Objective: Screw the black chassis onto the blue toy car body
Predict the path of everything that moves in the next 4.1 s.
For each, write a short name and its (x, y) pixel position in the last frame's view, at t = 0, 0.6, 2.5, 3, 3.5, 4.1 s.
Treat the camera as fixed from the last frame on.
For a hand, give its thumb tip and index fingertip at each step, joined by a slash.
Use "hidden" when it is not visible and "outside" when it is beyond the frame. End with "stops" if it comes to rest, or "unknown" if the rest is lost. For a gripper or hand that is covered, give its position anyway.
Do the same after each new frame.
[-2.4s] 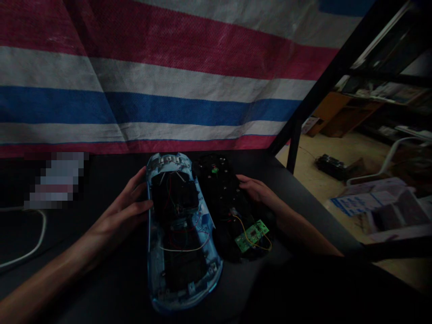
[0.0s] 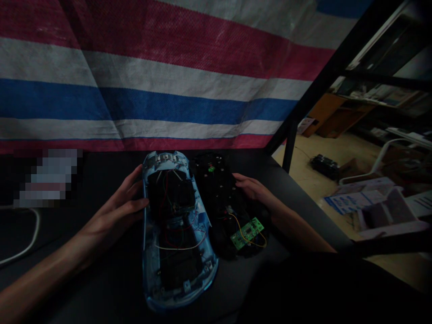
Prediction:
black toy car chassis: (226, 205) (226, 205) (230, 208) (247, 178) (278, 120) (205, 200)
left hand: (147, 194)/(146, 165) (147, 194)/(146, 166) (146, 193)/(143, 167) (141, 197)/(140, 167) (137, 199)/(137, 167) (138, 200)/(137, 167)

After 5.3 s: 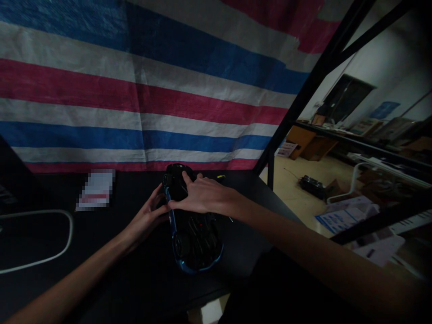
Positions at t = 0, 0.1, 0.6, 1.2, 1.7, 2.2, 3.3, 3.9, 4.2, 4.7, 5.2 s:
black-handled screwdriver: (223, 211) (223, 211) (223, 211) (223, 211) (223, 211) (223, 211) (223, 211) (223, 211) (220, 210) (218, 184) (218, 184)
right hand: (166, 206)/(186, 170) (168, 204)/(186, 168) (170, 202)/(189, 173) (205, 196)/(202, 193) (211, 196)/(209, 196) (220, 207)/(218, 207) (209, 204)/(207, 204) (216, 197)/(214, 195) (214, 201)/(210, 193) (219, 187)/(225, 174) (219, 186)/(225, 174)

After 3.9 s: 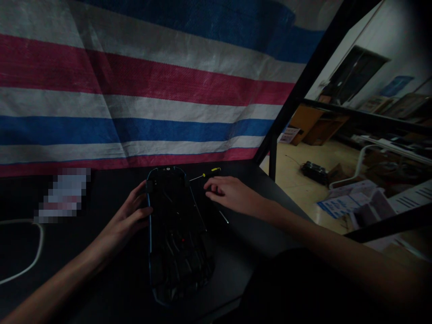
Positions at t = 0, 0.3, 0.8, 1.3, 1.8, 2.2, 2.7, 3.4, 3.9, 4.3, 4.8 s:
black-handled screwdriver: (217, 208) (214, 209) (206, 182) (206, 182) (207, 183) (208, 185) (208, 184) (207, 187) (212, 186) stops
right hand: (207, 197)/(205, 194) (205, 201)/(200, 192) (206, 187)/(212, 171) (206, 187)/(213, 171) (205, 191)/(207, 174) (201, 185)/(201, 186) (201, 183)/(198, 185) (204, 190)/(196, 183) (209, 189)/(205, 186) (205, 190)/(202, 185) (209, 187)/(204, 184)

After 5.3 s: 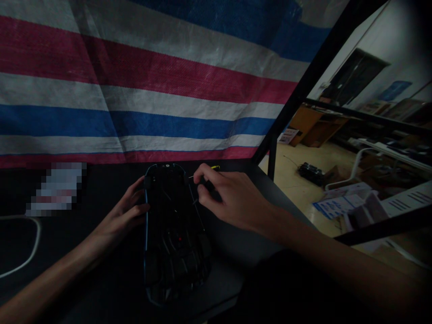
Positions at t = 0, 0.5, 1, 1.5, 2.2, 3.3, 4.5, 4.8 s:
black-handled screwdriver: (207, 186) (208, 185) (210, 182) (207, 185) (207, 186) (199, 179) (207, 178) (212, 182)
right hand: (199, 190)/(196, 185) (202, 192)/(199, 188) (205, 183)/(202, 180) (198, 186)/(198, 185) (202, 191)/(195, 184) (192, 180)/(195, 177) (200, 181)/(189, 174) (203, 184)/(195, 179)

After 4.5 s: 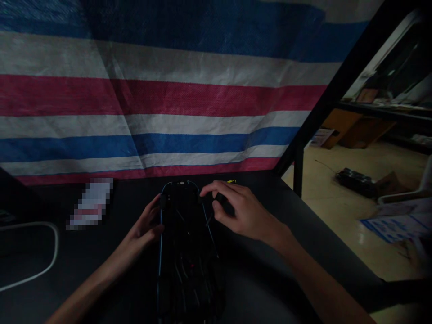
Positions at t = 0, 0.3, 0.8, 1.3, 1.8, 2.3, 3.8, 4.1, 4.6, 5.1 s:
black-handled screwdriver: (220, 202) (226, 206) (229, 198) (229, 204) (227, 202) (225, 196) (257, 203) (253, 206) (245, 204) (177, 222)
right hand: (213, 204)/(201, 197) (216, 208)/(208, 201) (220, 201)/(213, 195) (220, 209)/(211, 201) (217, 205)/(210, 199) (214, 200)/(213, 202) (248, 206)/(243, 206) (243, 212)/(240, 212) (238, 208)/(236, 210) (170, 232)/(169, 230)

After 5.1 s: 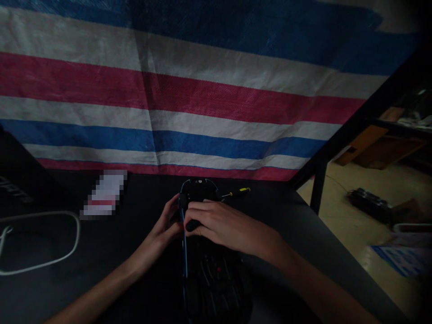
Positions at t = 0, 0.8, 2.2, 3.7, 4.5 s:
black-handled screwdriver: (193, 225) (208, 202) (193, 229) (197, 224) (196, 227)
left hand: (182, 217)/(181, 195) (185, 225)/(182, 194) (180, 225)/(182, 197) (184, 230)/(182, 196) (185, 228)/(182, 196)
right hand: (186, 236)/(184, 232) (196, 214)/(193, 217) (189, 235)/(189, 232) (183, 234)/(186, 231) (186, 233)/(188, 231)

